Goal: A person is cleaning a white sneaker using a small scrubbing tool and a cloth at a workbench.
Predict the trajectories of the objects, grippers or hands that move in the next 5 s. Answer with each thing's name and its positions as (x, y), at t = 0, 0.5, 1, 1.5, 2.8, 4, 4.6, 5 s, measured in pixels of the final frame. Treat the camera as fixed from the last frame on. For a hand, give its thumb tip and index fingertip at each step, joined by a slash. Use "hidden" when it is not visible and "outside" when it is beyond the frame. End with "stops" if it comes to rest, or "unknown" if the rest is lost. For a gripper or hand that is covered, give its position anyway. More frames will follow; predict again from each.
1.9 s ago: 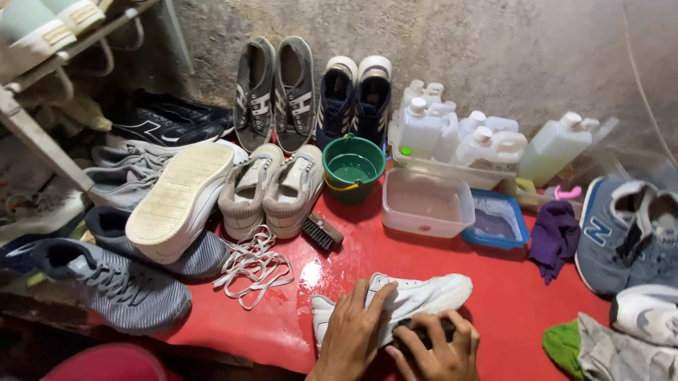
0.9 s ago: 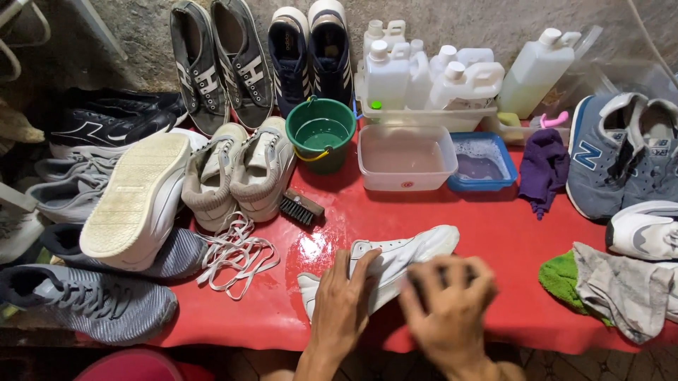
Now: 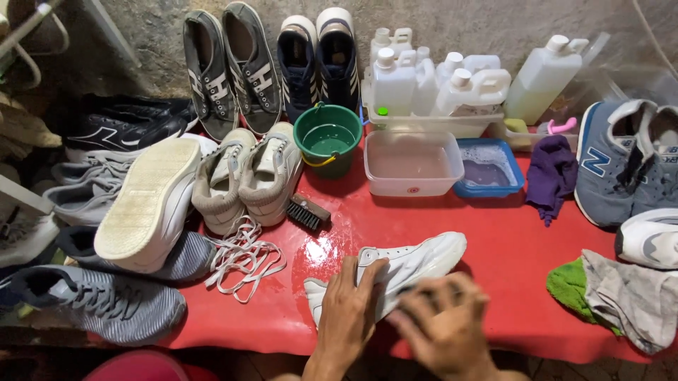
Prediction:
black scrubbing brush: (430, 296) (434, 301) (426, 308) (462, 285) (489, 244) (458, 263) (479, 239) (480, 246)
left hand: (365, 302)/(382, 259) (368, 300)/(386, 263) (373, 293)/(385, 262) (361, 303)/(385, 263) (375, 297)/(386, 265) (385, 287)/(389, 267) (384, 279)/(381, 269) (385, 262)/(375, 279)
right hand: (391, 316)/(399, 303) (397, 316)/(407, 299) (384, 322)/(395, 307) (424, 283)/(435, 275) (459, 247)/(465, 240) (428, 283)/(434, 265) (461, 238)/(461, 235) (455, 243)/(460, 238)

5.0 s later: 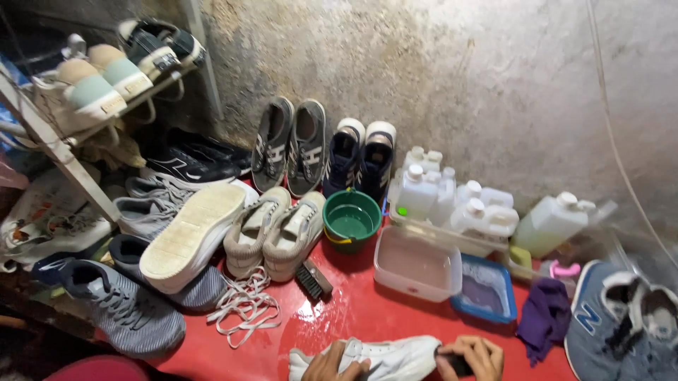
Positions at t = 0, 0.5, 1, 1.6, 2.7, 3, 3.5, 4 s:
black scrubbing brush: (458, 363) (458, 353) (450, 353) (427, 366) outside outside outside outside
left hand: (368, 354)/(356, 367) (367, 356)/(363, 358) (369, 354)/(356, 363) (374, 357)/(362, 358) (360, 361)/(368, 350) (356, 363)/(371, 351) (361, 380)/(373, 356) outside/(370, 351)
right hand: (437, 353)/(442, 349) (442, 349)/(441, 344) (434, 353)/(433, 347) (391, 369)/(402, 363) outside unknown

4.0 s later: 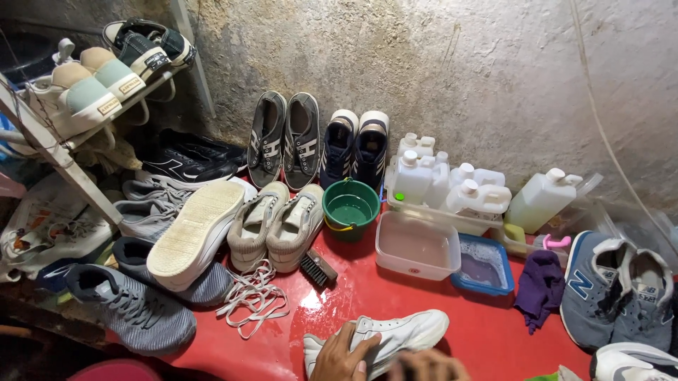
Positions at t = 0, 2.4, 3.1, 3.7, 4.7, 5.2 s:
black scrubbing brush: (417, 369) hidden (421, 359) (414, 365) (422, 359) (436, 351)
left hand: (361, 363)/(377, 334) (360, 351)/(370, 328) (363, 350)/(371, 329) (365, 349)/(371, 328) (369, 356)/(375, 332) (367, 357)/(373, 335)
right hand: (395, 361)/(399, 357) (388, 355)/(393, 348) (401, 357)/(413, 346) (387, 351)/(398, 351) (391, 355)/(402, 351) (418, 344)/(422, 340)

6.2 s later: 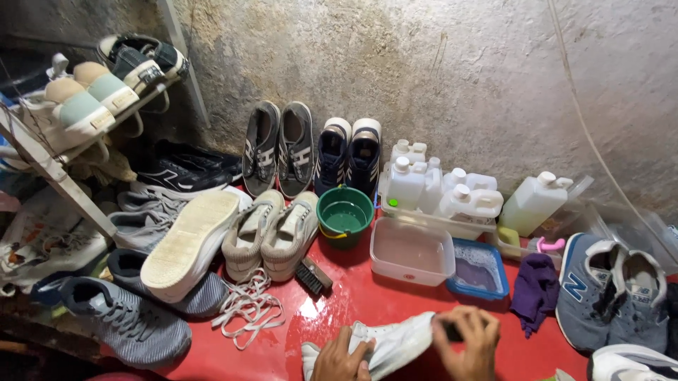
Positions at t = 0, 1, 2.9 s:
black scrubbing brush: (458, 329) (461, 316) (517, 362)
right hand: (431, 331)/(436, 322) (443, 318)/(444, 317) (525, 364)/(542, 362)

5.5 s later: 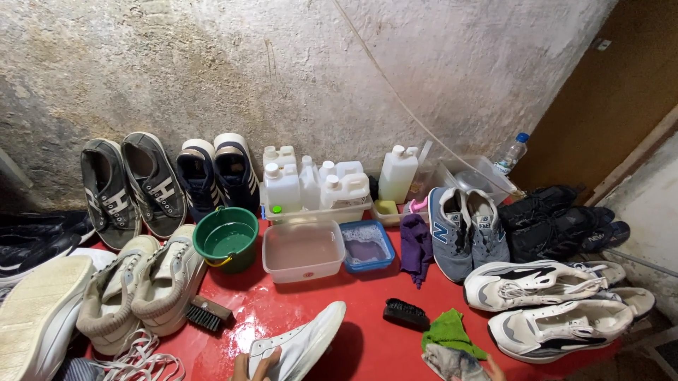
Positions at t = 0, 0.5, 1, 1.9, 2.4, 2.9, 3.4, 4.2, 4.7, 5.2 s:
white sneaker without laces: hidden (292, 350) (289, 353) (300, 362) (301, 364) (287, 365) (278, 367) stops
grey cloth: hidden hidden (412, 347) (359, 328) (344, 362) outside outside outside outside (354, 332)

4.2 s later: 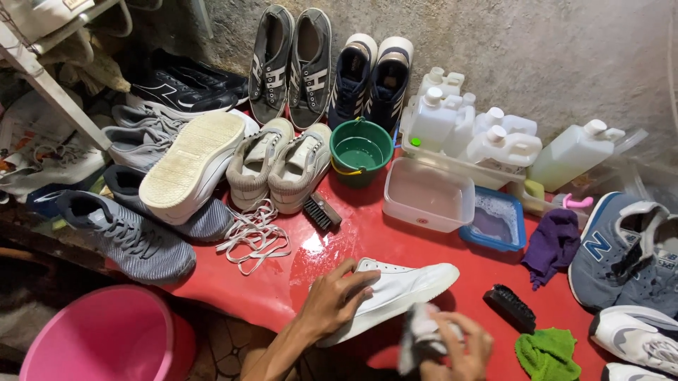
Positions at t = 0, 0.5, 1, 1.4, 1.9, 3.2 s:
white sneaker without laces: (381, 295) (383, 301) (382, 299) (372, 293) (377, 299) (386, 310)
grey cloth: (426, 337) (385, 353) (462, 301) (344, 335) (451, 340) (494, 333)
left hand: (372, 289)/(378, 276) (376, 294)/(380, 258) (376, 290)/(374, 256) (360, 284)/(363, 253) (368, 289)/(368, 251) (376, 304)/(374, 270)
right hand: (436, 352)/(432, 318) (389, 342)/(379, 340) (462, 311)/(460, 283) (335, 335)/(330, 327) (430, 302)/(431, 289) (489, 329)/(500, 310)

